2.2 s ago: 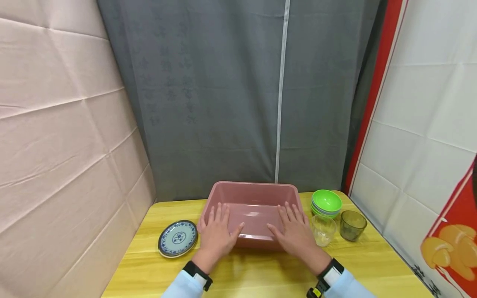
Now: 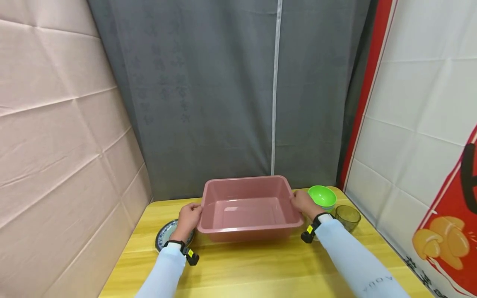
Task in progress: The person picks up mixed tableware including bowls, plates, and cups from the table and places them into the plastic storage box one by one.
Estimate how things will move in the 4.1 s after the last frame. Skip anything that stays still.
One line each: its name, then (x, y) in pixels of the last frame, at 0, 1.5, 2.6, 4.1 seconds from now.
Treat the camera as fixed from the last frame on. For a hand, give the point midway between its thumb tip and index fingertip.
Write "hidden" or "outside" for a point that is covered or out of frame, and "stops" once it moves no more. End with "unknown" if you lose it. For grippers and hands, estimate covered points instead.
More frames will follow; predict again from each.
left hand: (200, 207) (199, 206) (190, 243) (152, 246)
right hand: (291, 201) (289, 194) (302, 228) (293, 253)

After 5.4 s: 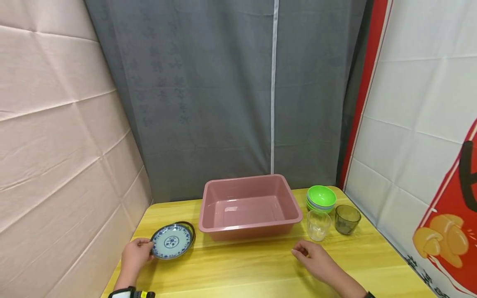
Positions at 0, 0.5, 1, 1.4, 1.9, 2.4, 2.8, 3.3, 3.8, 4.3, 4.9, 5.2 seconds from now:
blue and white patterned plate: (171, 242) (181, 250) (204, 258) (228, 260) (250, 257) (256, 256) (258, 258) (264, 258) (266, 250) (261, 226) (246, 202) (243, 197)
left hand: (148, 245) (160, 252) (184, 256) (209, 256) (231, 253) (236, 252) (239, 254) (226, 256) (198, 246) (186, 243) (182, 243) (181, 243)
right hand: (293, 255) (289, 256) (284, 258) (277, 259) (270, 252) (273, 251) (276, 254) (282, 252) (283, 243) (278, 219) (262, 199) (257, 194)

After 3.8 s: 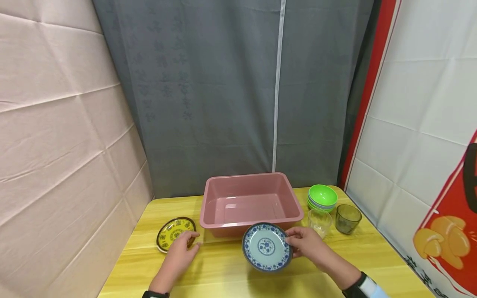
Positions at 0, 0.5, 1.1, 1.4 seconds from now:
blue and white patterned plate: (267, 247) (263, 223) (248, 199) (244, 195)
left hand: (199, 241) (187, 239) (183, 239) (182, 239)
right hand: (285, 240) (280, 217) (264, 197) (259, 191)

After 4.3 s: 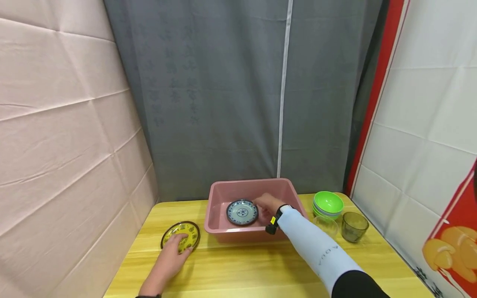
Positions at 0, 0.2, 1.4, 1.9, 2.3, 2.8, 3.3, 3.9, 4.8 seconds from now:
left hand: (188, 244) (188, 244) (200, 247) (202, 251) (184, 239) (161, 232) (161, 240) (158, 238) (157, 244)
right hand: (254, 206) (258, 205) (301, 237) (301, 245) (299, 252) (298, 256) (299, 260) stops

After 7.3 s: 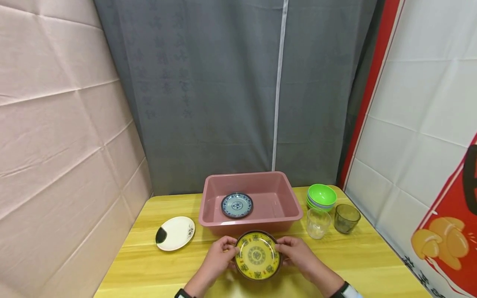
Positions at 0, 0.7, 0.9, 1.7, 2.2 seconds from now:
yellow patterned plate: (257, 255) (261, 253) (262, 248) (257, 207) (248, 193)
left hand: (239, 250) (221, 245) (207, 242) (175, 239) (176, 239)
right hand: (274, 249) (278, 245) (279, 239) (274, 203) (263, 190)

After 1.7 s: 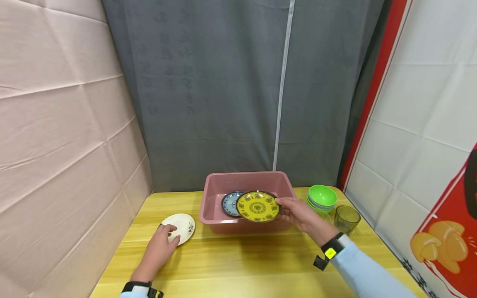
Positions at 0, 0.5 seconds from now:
yellow patterned plate: (258, 206) (249, 192)
right hand: (275, 203) (264, 190)

